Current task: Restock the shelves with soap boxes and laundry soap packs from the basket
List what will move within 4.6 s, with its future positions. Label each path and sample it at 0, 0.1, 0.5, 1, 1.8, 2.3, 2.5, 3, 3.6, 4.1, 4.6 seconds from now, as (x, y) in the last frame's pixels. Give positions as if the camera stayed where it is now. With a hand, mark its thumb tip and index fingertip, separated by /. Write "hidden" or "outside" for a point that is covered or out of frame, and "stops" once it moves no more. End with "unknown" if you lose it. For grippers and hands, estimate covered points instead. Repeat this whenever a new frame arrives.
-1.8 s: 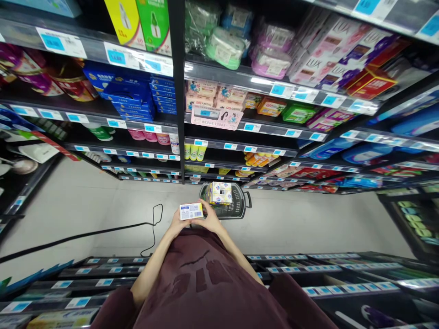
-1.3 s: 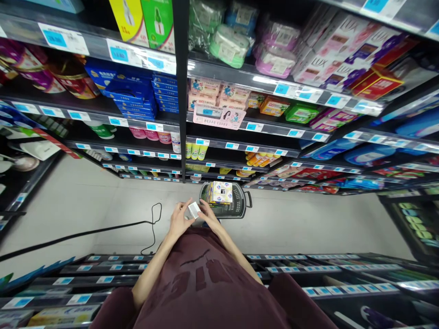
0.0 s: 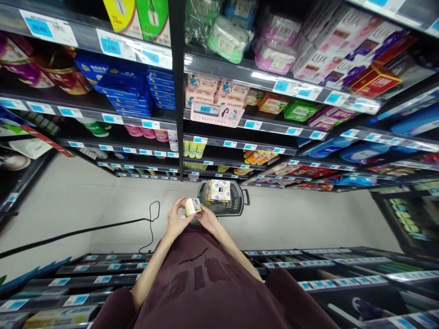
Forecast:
white and yellow soap box: (193, 207) (192, 206) (197, 207) (194, 206) (190, 210) (183, 215) (182, 205) (191, 202) (187, 206) (190, 204) (202, 204)
left hand: (194, 213)/(184, 197) (195, 211)/(190, 198) (189, 203)/(192, 198) (186, 204)/(188, 199) (187, 205)/(193, 208) unknown
right hand: (199, 204)/(198, 205) (197, 207)/(195, 208) (199, 206)/(195, 212) (200, 206)/(197, 211) (186, 223)/(197, 220) (179, 229)/(189, 234) (192, 216)/(193, 213) (201, 209)/(203, 201) (200, 212)/(197, 206) (205, 209)/(199, 204) (206, 200)/(202, 193)

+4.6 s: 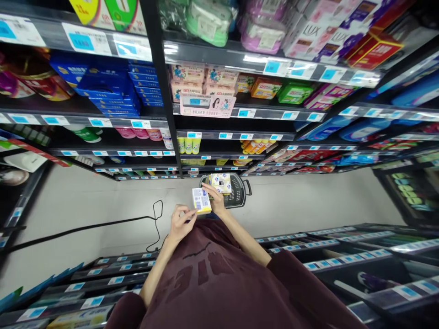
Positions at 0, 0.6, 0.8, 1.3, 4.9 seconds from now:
left hand: (195, 214)/(198, 210) (199, 221)/(205, 223) (199, 223)/(206, 227) (200, 227)/(207, 231) (199, 205)/(199, 202)
right hand: (205, 195)/(201, 189) (201, 196)/(195, 191) (202, 197)/(195, 193) (204, 198)/(197, 194) (235, 211)/(235, 211)

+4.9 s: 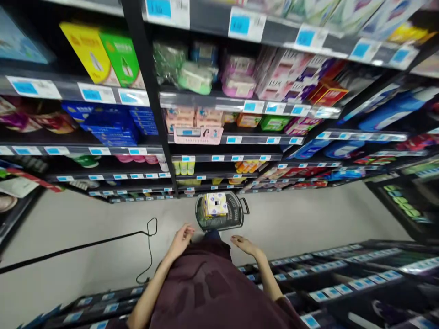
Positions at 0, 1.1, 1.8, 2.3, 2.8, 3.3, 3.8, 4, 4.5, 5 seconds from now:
white and yellow soap box: hidden (225, 207) (227, 207) (217, 209) (203, 211) (183, 214) (211, 219) (216, 222) (235, 218) (256, 231)
left hand: (194, 231)/(194, 227) (195, 243)/(194, 243) (195, 239)/(194, 241) (193, 230)/(193, 228) (188, 231)/(184, 217) (185, 224)/(183, 218) (211, 227)/(202, 214) (216, 227)/(204, 215) (237, 224)/(223, 210) (248, 225)/(246, 228)
right hand: (230, 235)/(231, 235) (222, 202)/(229, 199) (226, 203)/(233, 200) unknown

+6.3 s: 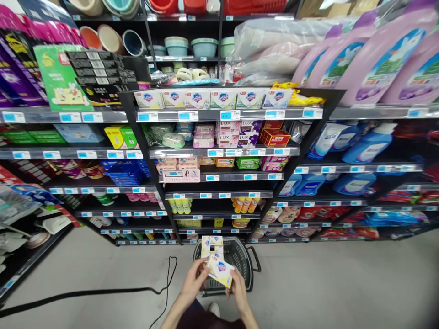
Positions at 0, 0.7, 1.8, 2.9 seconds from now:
left hand: (209, 268)/(209, 260) (214, 277)/(213, 271) (217, 274)/(214, 270) (207, 277)/(205, 267)
right hand: (231, 269)/(225, 269) (235, 270)/(230, 277) (235, 265)/(231, 271) (230, 278)/(225, 266)

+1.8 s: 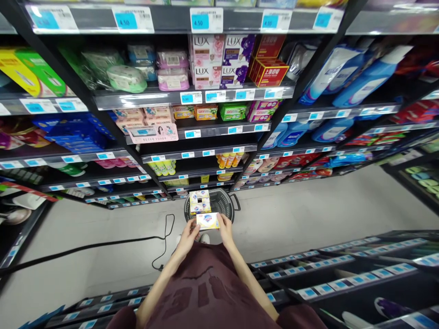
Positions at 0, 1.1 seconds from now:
left hand: (200, 224)/(199, 220) (192, 227)/(190, 219)
right hand: (217, 214)/(214, 218) (212, 224)/(208, 215)

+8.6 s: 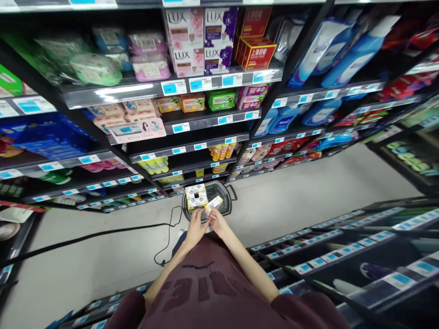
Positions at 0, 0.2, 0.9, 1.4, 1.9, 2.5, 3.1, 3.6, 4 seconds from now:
white and yellow soap box: (214, 204) (209, 208) (201, 216) (203, 216) (201, 218) (203, 219) (206, 226) (207, 225) (201, 220)
left hand: (207, 220)/(205, 210) (204, 220)/(200, 214) (193, 223)/(190, 216) (196, 224)/(193, 217) (194, 225)/(191, 218) (198, 227)/(191, 218) (209, 244)/(214, 243) (208, 241)/(210, 237) (197, 229)/(190, 222)
right hand: (210, 207)/(210, 214) (207, 212)/(207, 217) (210, 212)/(209, 213) (210, 212)/(209, 214) (208, 212)/(208, 215) (212, 211)/(209, 213) (206, 212)/(200, 217) unknown

